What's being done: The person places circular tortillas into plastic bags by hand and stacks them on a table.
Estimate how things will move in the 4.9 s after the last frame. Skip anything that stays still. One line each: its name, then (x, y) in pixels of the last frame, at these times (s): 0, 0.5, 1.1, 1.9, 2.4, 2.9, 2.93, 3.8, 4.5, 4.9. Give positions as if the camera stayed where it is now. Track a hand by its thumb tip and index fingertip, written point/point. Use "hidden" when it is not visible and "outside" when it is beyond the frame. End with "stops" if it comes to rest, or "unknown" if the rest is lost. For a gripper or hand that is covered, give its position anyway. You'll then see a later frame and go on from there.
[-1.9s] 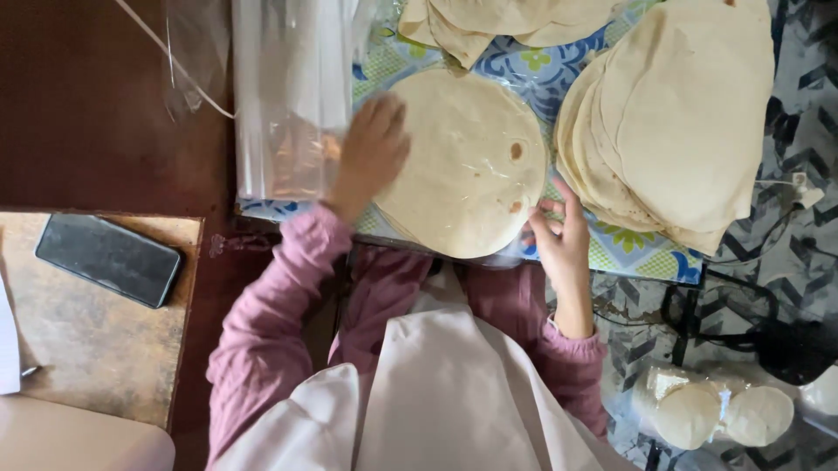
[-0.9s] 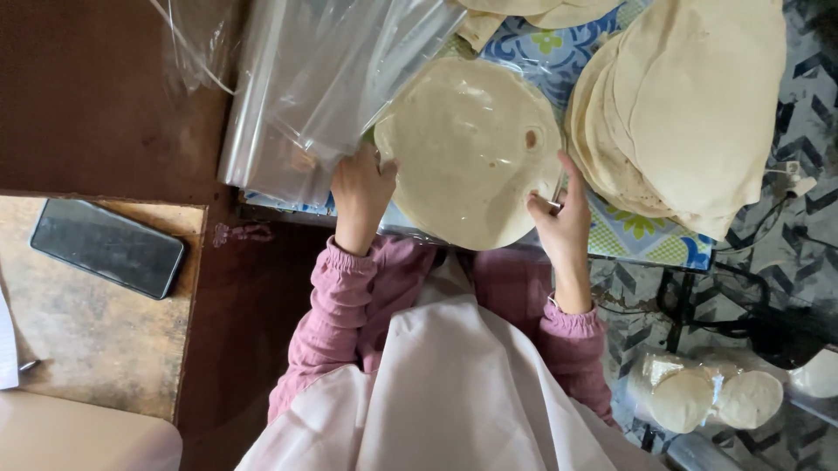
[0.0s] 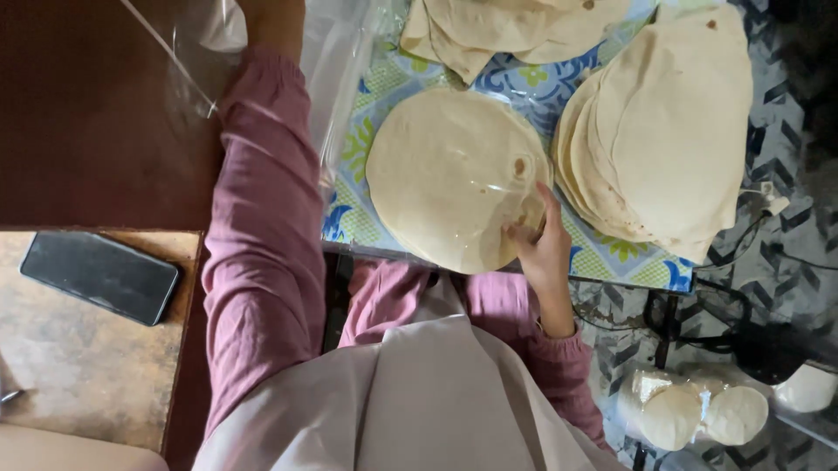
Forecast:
round tortilla: (681, 124) (681, 124) (687, 131) (832, 227) (475, 142) (454, 185) (454, 184) (444, 165) stops
clear plastic sheet: hidden hidden hidden hidden hidden hidden hidden hidden (253, 77) (437, 147)
right hand: (508, 225)/(542, 182) (580, 204)/(608, 180) (640, 175)/(645, 158) (818, 258)/outside (618, 169)/(594, 136) (550, 183)/(519, 168) (547, 182)/(518, 168) (520, 196)/(528, 166) (519, 206)/(521, 184) (496, 222)/(473, 197)

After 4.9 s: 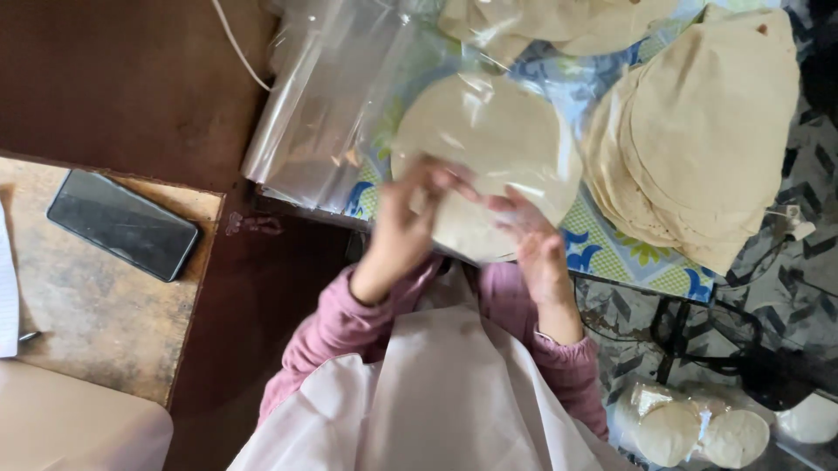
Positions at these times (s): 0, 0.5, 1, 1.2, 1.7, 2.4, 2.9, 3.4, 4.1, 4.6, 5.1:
clear plastic sheet: (484, 144) (495, 249) (485, 174) (482, 173) (482, 165) (486, 168) (486, 168) (486, 168) hidden hidden hidden
round tortilla: (711, 124) (711, 124) (711, 124) (711, 124) (711, 124) (735, 131) (747, 126) (788, 273) (487, 194) (482, 167) (483, 163)
left hand: (437, 180)/(448, 171) (444, 223)/(488, 196) (406, 143)/(410, 138) (412, 129)/(402, 129) (398, 132)/(394, 129) (414, 163)/(417, 146) (423, 174)/(420, 146) (441, 195)/(437, 162) (401, 119)/(443, 132) (414, 141)/(396, 109) (409, 161)/(376, 117)
right hand: (541, 228)/(516, 199) (535, 244)/(533, 247) (570, 179)/(582, 161) (552, 182)/(576, 155) (562, 194)/(593, 160) (655, 123)/(664, 107) (779, 177)/(766, 150) (830, 287)/(805, 274) (563, 172)/(565, 153) (544, 170)/(564, 136) (550, 193)/(576, 145)

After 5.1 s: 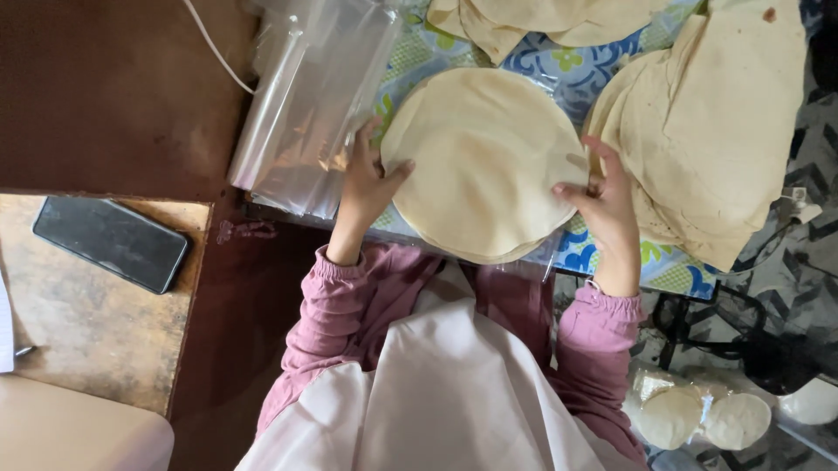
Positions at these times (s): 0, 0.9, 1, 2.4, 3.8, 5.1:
clear plastic sheet: hidden hidden hidden (337, 85) (490, 228) (488, 165)
left hand: (411, 162)/(376, 116) (465, 189)/(463, 141) (436, 166)/(434, 136) (340, 45)/(356, 60) (448, 243)/(402, 255) (396, 106)/(397, 103)
right hand: (556, 191)/(584, 140) (488, 193)/(510, 149) (486, 193)/(510, 148) (481, 203)/(514, 148) (536, 214)/(537, 215) (548, 155)/(551, 153)

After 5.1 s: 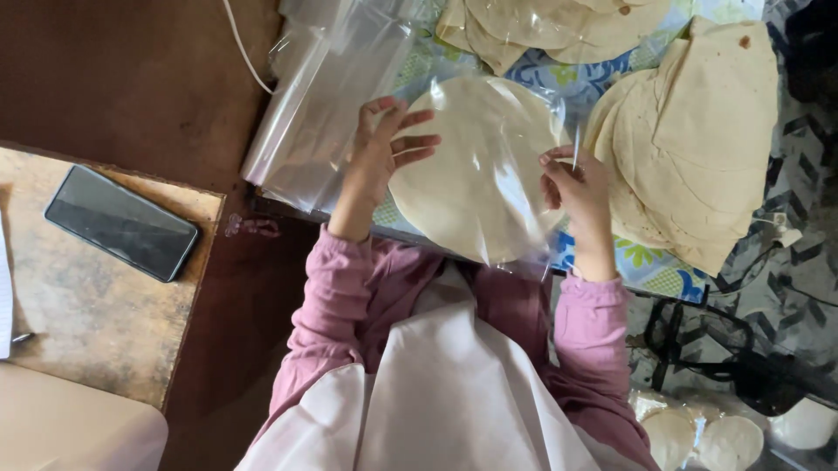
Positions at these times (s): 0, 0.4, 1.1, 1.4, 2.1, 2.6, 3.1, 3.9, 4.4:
round tortilla: (714, 137) (714, 137) (714, 137) (714, 137) (734, 135) (748, 128) (837, 283) (547, 337) (528, 268)
left hand: (401, 111)/(401, 109) (388, 100)/(418, 116) (399, 141)/(391, 142) (390, 146)/(385, 144) (457, 215)/(439, 171) (511, 224)/(515, 179) (504, 214)/(500, 178) (513, 320)/(519, 301) (480, 270)/(497, 243)
right hand: (544, 164)/(546, 162) (524, 172)/(529, 148) (564, 163)/(599, 126) (579, 162)/(594, 136) (682, 111)/(724, 81) (767, 114)/(770, 111) outside (560, 274)/(538, 258) (609, 242)/(542, 201)

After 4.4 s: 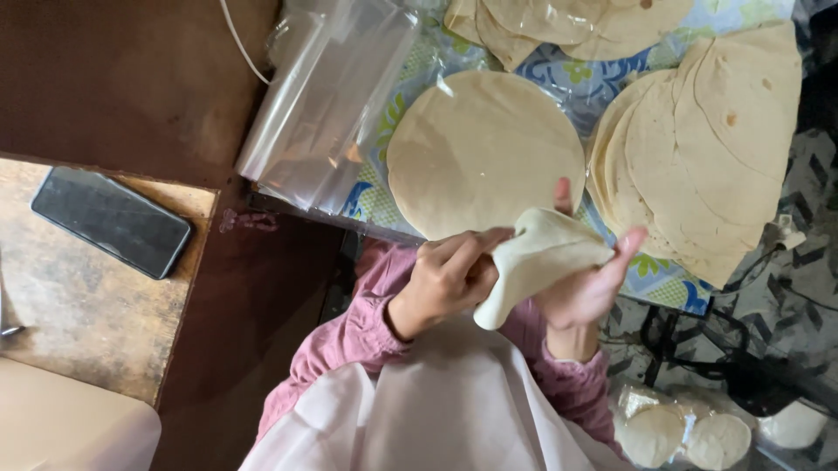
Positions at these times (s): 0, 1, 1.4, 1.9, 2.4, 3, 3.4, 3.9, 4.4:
round tortilla: (541, 259) (498, 162) (499, 164) (502, 165) (498, 159) (490, 151) (490, 161) stops
left hand: (487, 260)/(507, 233) (429, 105)/(418, 89) (432, 161)/(390, 103) (423, 123)/(402, 71) (415, 133)/(390, 91) (398, 153)/(369, 94) (476, 183)/(463, 134) (483, 190)/(471, 138) (423, 155)/(422, 123)
right hand: (625, 235)/(556, 191) (574, 173)/(614, 124) (565, 190)/(599, 118) (584, 170)/(598, 117) (562, 181)/(590, 133) (545, 204)/(590, 147) (507, 200)/(524, 164) (558, 133)/(572, 107) (540, 121)/(547, 109)

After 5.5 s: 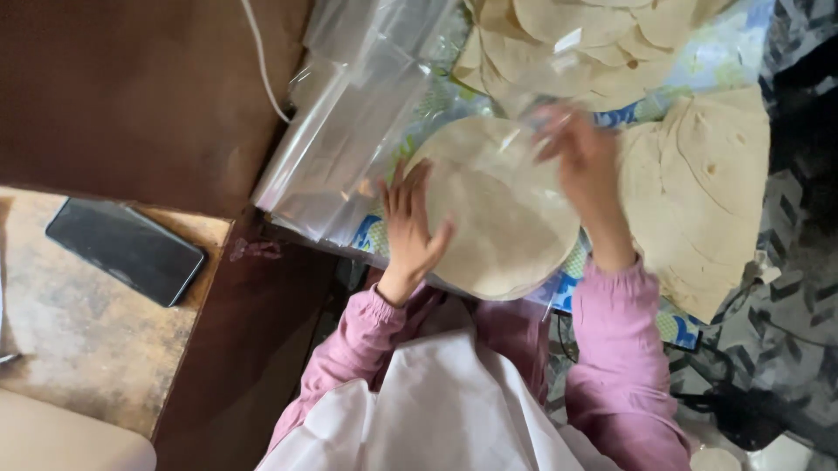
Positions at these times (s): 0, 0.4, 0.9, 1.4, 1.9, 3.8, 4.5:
clear plastic sheet: (537, 111) (501, 206) (501, 206) (501, 206) (501, 206) (501, 206) hidden
round tortilla: (716, 170) (716, 170) (716, 170) (723, 156) (744, 144) hidden (487, 198)
left hand: (451, 216)/(432, 174) (380, 134)/(393, 105) (327, 34)/(329, 2) (391, 33)/(376, 25) (506, 172)/(495, 144) (431, 223)/(432, 208) (415, 178)/(404, 175)
right hand: (553, 140)/(537, 127) (610, 185)/(638, 147) (662, 150)/(701, 123) (717, 128)/(730, 126) (731, 122)/(735, 124) unknown

